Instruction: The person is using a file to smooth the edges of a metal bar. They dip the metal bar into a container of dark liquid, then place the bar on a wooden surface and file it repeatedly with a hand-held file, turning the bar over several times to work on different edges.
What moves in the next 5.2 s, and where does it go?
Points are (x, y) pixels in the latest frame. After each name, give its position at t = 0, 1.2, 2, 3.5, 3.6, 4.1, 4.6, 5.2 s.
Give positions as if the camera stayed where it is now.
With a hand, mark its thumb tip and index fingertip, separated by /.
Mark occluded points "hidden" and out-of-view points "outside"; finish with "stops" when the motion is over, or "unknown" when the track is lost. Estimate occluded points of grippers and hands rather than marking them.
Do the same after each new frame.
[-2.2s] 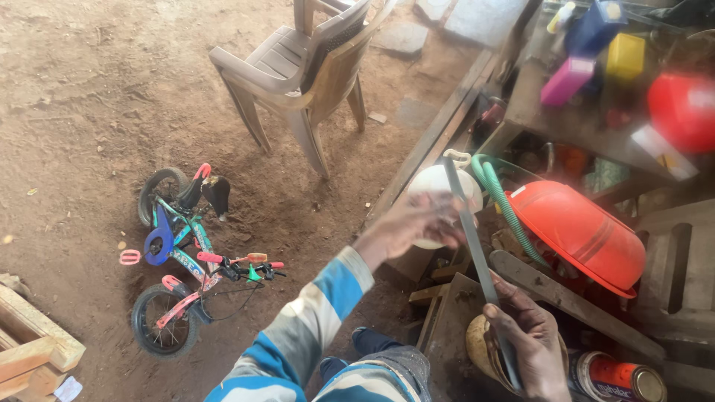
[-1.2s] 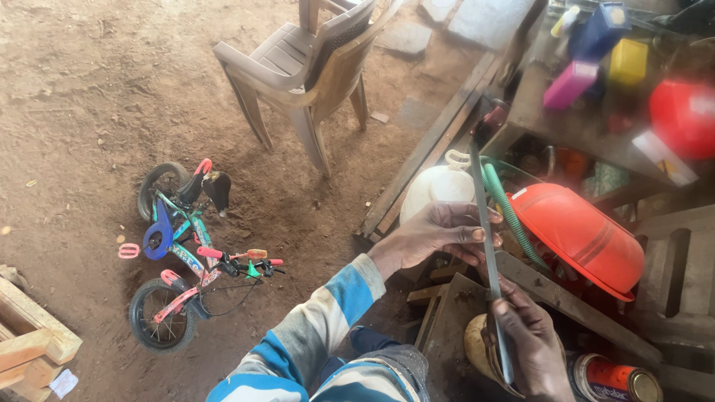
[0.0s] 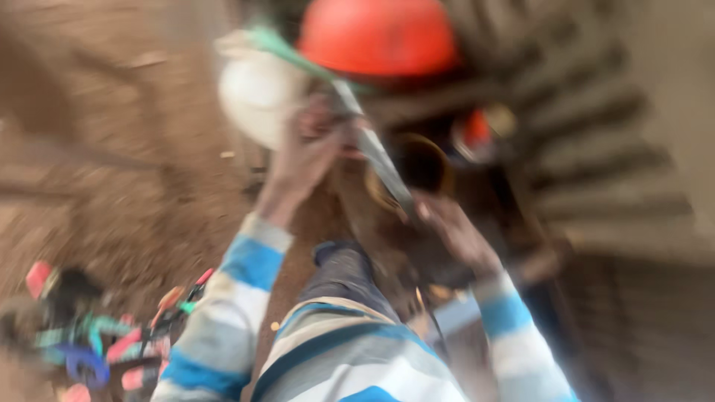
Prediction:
long flat metal bar: (378, 156) (424, 145) (419, 144) (512, 237) (496, 260) (448, 324) (455, 320) (465, 304)
left hand: (352, 125)/(354, 107) (427, 127)/(427, 125) (417, 148)/(421, 143) (470, 156)/(472, 155) (490, 180)/(490, 176) (479, 286)/(482, 277) (460, 309)/(480, 282) (466, 313)/(487, 281)
right hand: (427, 212)/(410, 205) (424, 162)/(418, 165) (426, 144)/(427, 134) (558, 314)/(562, 296) (512, 342)/(511, 325) (424, 367)/(438, 358) (422, 363)/(440, 351) (430, 345)/(445, 331)

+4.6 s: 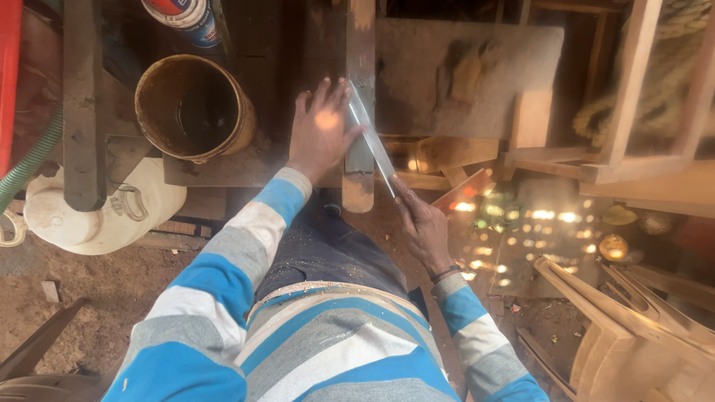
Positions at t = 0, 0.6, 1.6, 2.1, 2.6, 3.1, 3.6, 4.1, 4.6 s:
long flat metal bar: (373, 142) (367, 117) (379, 187) (387, 202) (351, 131) (336, 103) (375, 119) (368, 85) (372, 72)
left hand: (367, 128)/(347, 85) (373, 124)/(356, 72) (384, 194)/(345, 129) (387, 206)/(349, 136) (355, 129)/(308, 51) (343, 100)/(293, 28) (380, 122)/(346, 51) (379, 91)/(346, 22) (375, 72)/(341, 4)
right hand: (398, 204)/(394, 178) (391, 181)/(387, 155) (404, 244)/(395, 211) (410, 262)/(407, 230) (371, 192)/(368, 154) (361, 167)/(349, 139) (394, 189)/(392, 158) (389, 162)/(385, 136) (392, 134)/(388, 108)

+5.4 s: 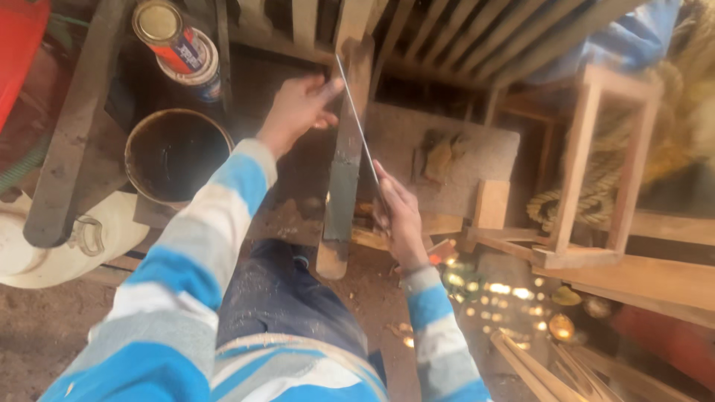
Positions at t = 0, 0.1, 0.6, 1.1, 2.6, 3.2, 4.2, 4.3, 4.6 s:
long flat metal bar: (360, 128) (360, 158) (342, 200) (316, 179) (196, 229) (265, 203) (332, 188) (333, 193) (334, 176)
left hand: (339, 84)/(320, 80) (338, 107)/(340, 109) (328, 144)/(319, 145) (306, 174)/(317, 164) (138, 225)/(144, 200) (219, 193)/(226, 180) (338, 189)/(319, 145) (340, 202)/(318, 154) (334, 166)/(318, 115)
right hand: (386, 186)/(374, 168) (398, 211)/(375, 194) (382, 247)/(360, 224) (356, 224)/(329, 217) (266, 266)/(252, 232) (326, 251)/(323, 245) (354, 245)/(351, 227) (355, 254)/(351, 236) (351, 225)/(348, 216)

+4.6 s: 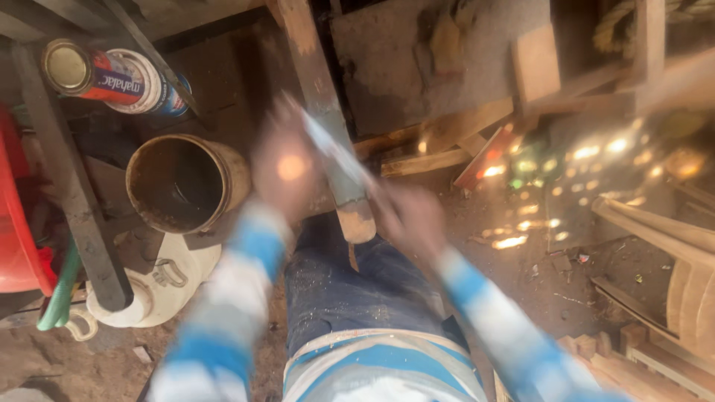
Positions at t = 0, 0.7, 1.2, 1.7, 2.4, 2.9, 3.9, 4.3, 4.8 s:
long flat metal bar: (338, 156) (302, 107) (308, 111) (344, 163) (301, 104) (324, 144) (363, 230) (314, 133) (301, 88)
left hand: (334, 147)/(291, 96) (292, 93)/(243, 40) (304, 105)/(256, 55) (344, 169)/(299, 120) (302, 103)/(249, 51) (320, 142)/(266, 89) (372, 229)/(335, 177) (315, 132)/(270, 77) (275, 58)/(239, 2)
right hand: (379, 202)/(373, 192) (336, 146)/(326, 128) (351, 153)/(342, 141) (390, 213)/(381, 201) (347, 152)/(335, 135) (369, 192)/(359, 174) (402, 275)/(388, 252) (360, 186)/(350, 169) (339, 125)/(332, 107)

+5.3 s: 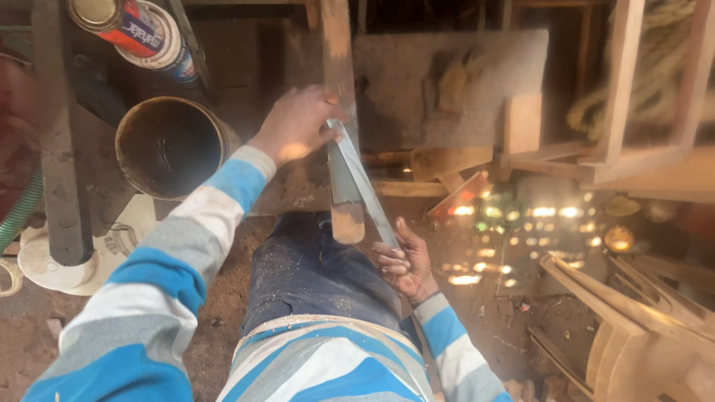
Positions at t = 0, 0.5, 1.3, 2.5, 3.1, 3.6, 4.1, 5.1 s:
long flat metal bar: (365, 188) (366, 182) (362, 181) (341, 128) (350, 142) (383, 225) (359, 62) (363, 174)
left hand: (340, 137)/(345, 121) (344, 142)/(347, 136) (341, 135)/(346, 139) (318, 61)/(321, 81) (316, 86)/(326, 87) (343, 192)/(357, 171) (334, 51)/(326, 35) (319, 144)/(334, 127)
right hand: (402, 219)/(375, 226) (381, 224)/(384, 210) (380, 226)/(377, 193) (359, 188)/(353, 147) (375, 200)/(366, 157) (404, 283)/(396, 236) (364, 145)/(379, 100) (386, 229)/(381, 199)

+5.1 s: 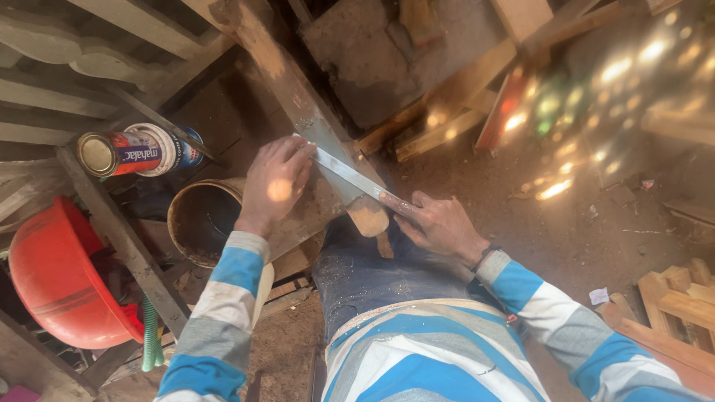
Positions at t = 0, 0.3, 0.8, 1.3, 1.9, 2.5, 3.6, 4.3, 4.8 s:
long flat metal bar: (355, 179) (350, 176) (358, 179) (386, 221) (371, 209) (367, 207) (362, 185) (392, 215) (375, 186)
left hand: (307, 167)/(313, 147) (312, 168)/(315, 153) (304, 163)/(318, 151) (335, 215)/(352, 193) (311, 203)/(327, 181) (324, 198)/(331, 188) (346, 173)/(291, 129) (402, 218)/(345, 170) (378, 188)/(327, 143)
right hand: (399, 222)/(381, 196) (398, 222)/(385, 196) (397, 221)/(388, 199) (429, 265)/(416, 240) (418, 252)/(405, 231) (414, 250)/(399, 225) (398, 199)/(380, 199) (437, 257)/(419, 236) (425, 235)/(406, 211)

